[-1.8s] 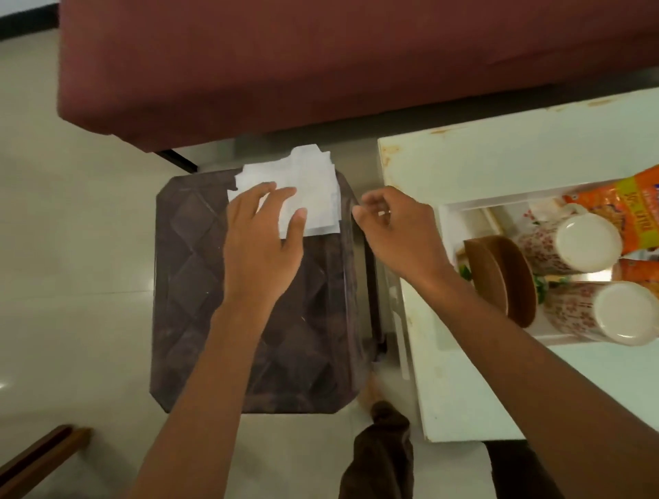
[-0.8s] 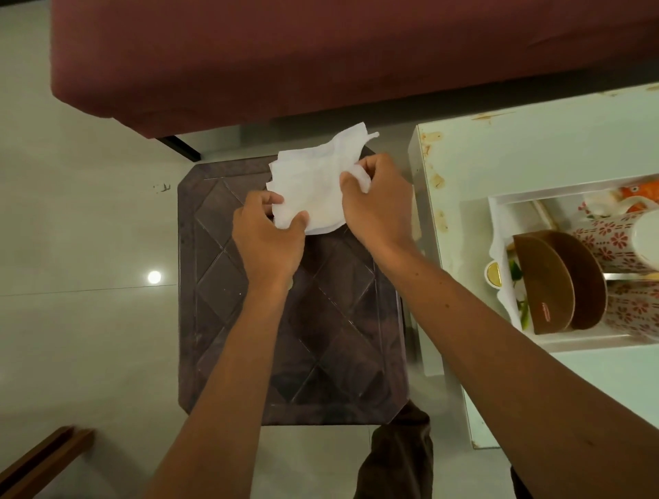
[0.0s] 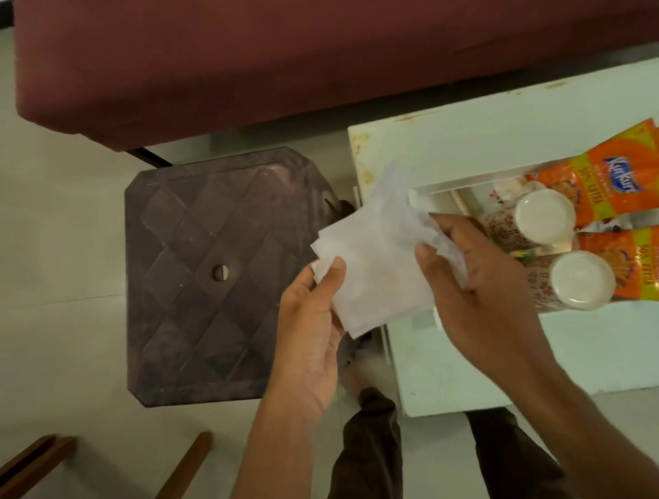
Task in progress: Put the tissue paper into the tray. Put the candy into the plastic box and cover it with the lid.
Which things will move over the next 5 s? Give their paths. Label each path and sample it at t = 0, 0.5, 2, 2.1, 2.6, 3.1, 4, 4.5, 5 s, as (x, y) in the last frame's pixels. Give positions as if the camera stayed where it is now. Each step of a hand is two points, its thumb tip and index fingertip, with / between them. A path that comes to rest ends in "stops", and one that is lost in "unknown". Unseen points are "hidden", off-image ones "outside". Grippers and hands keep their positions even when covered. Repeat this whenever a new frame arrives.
white tissue paper: (383, 259) (463, 285) outside stops
white serving tray with mugs and snacks: (535, 242) (535, 242) (535, 242) (535, 242) (526, 247) (529, 248) outside outside outside
left hand: (343, 260)/(353, 249) (472, 255)/(451, 253) (422, 290)/(415, 292) (431, 280)/(416, 276) (419, 252)/(408, 246) (423, 254)/(404, 244) (594, 230)/(572, 216) (625, 208)/(609, 196) (596, 219)/(577, 210)
right hand: (421, 245)/(411, 217) (470, 341)/(474, 280) outside outside outside/(643, 199) outside/(650, 203) outside outside outside

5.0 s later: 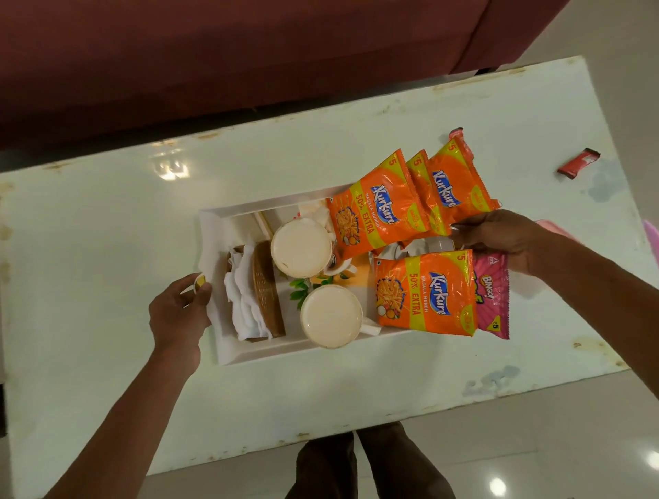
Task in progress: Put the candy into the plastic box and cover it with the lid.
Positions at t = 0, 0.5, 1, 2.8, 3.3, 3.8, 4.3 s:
clear plastic box: (548, 261) (548, 261) (548, 261) (543, 379) (548, 379) (541, 319) (547, 327)
pink plastic lid: (553, 228) (553, 228) (553, 228) outside (551, 239) stops
left hand: (207, 282)/(201, 271) (188, 300)/(186, 288) (334, 364)/(345, 353) outside/(610, 346) outside/(586, 342) (627, 311)/(577, 289) (628, 303)/(579, 288)
right hand: (446, 239)/(443, 229) (510, 219)/(494, 216) (574, 318)/(534, 223) outside (552, 282)/(561, 199) (607, 295)/(624, 298) (634, 307)/(642, 286)

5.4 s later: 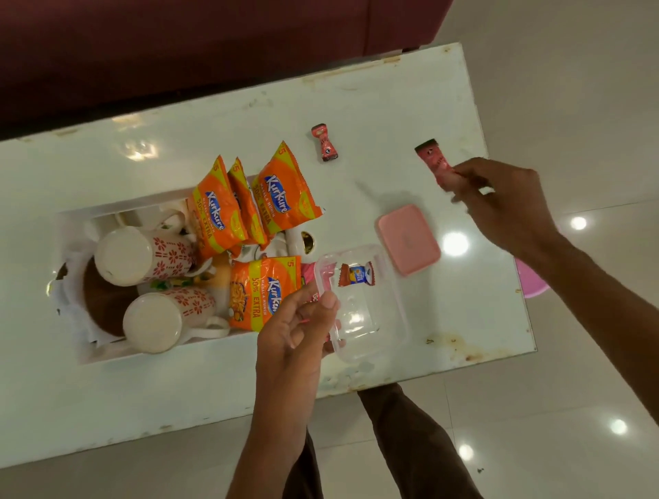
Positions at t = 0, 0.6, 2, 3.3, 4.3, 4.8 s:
clear plastic box: (360, 302) (335, 328) (251, 318) (310, 342) (302, 409) (318, 377)
pink plastic lid: (408, 240) (408, 240) (408, 240) (336, 341) (307, 398) (322, 368)
blue and brown wrapped candy: (356, 274) (313, 335) (168, 312) hidden hidden hidden
red wrapped candy: (437, 163) (339, 345) (245, 331) hidden hidden hidden
red twisted-wrapper candy: (324, 142) (324, 142) (280, 355) hidden hidden hidden
left hand: (335, 299)/(332, 283) (316, 325)/(315, 294) (227, 313)/(236, 293) (309, 331)/(296, 299) (260, 334)/(297, 343) (272, 325)/(316, 347)
right hand: (450, 176)/(444, 182) (353, 343)/(340, 314) (279, 382)/(270, 354) (292, 364)/(353, 266) (343, 310)/(302, 326) (381, 296)/(342, 315)

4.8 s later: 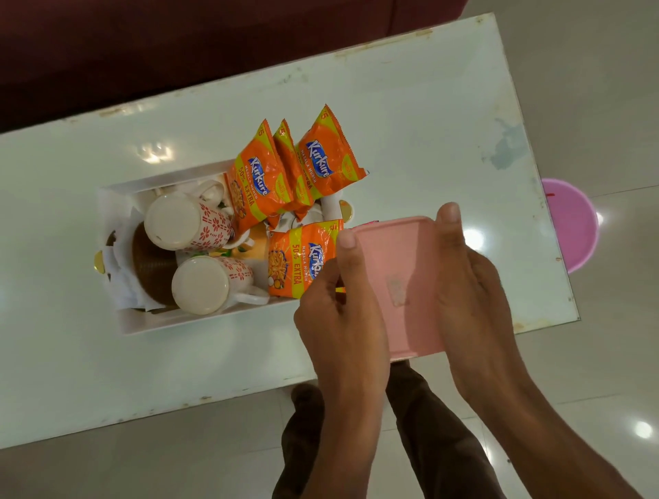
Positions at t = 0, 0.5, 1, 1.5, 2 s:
clear plastic box: (399, 292) (418, 241) (417, 180) (375, 198) (377, 202)
pink plastic lid: (399, 288) (419, 238) (417, 177) (375, 195) (377, 199)
left hand: (351, 244)/(382, 281) (374, 192)/(408, 221) (279, 245)/(306, 239) (277, 280)/(297, 268) (226, 311)/(255, 292)
right hand: (457, 215)/(406, 251) (444, 221)/(427, 206) (422, 164)/(425, 172) (380, 181)/(383, 190) (403, 172)/(409, 167)

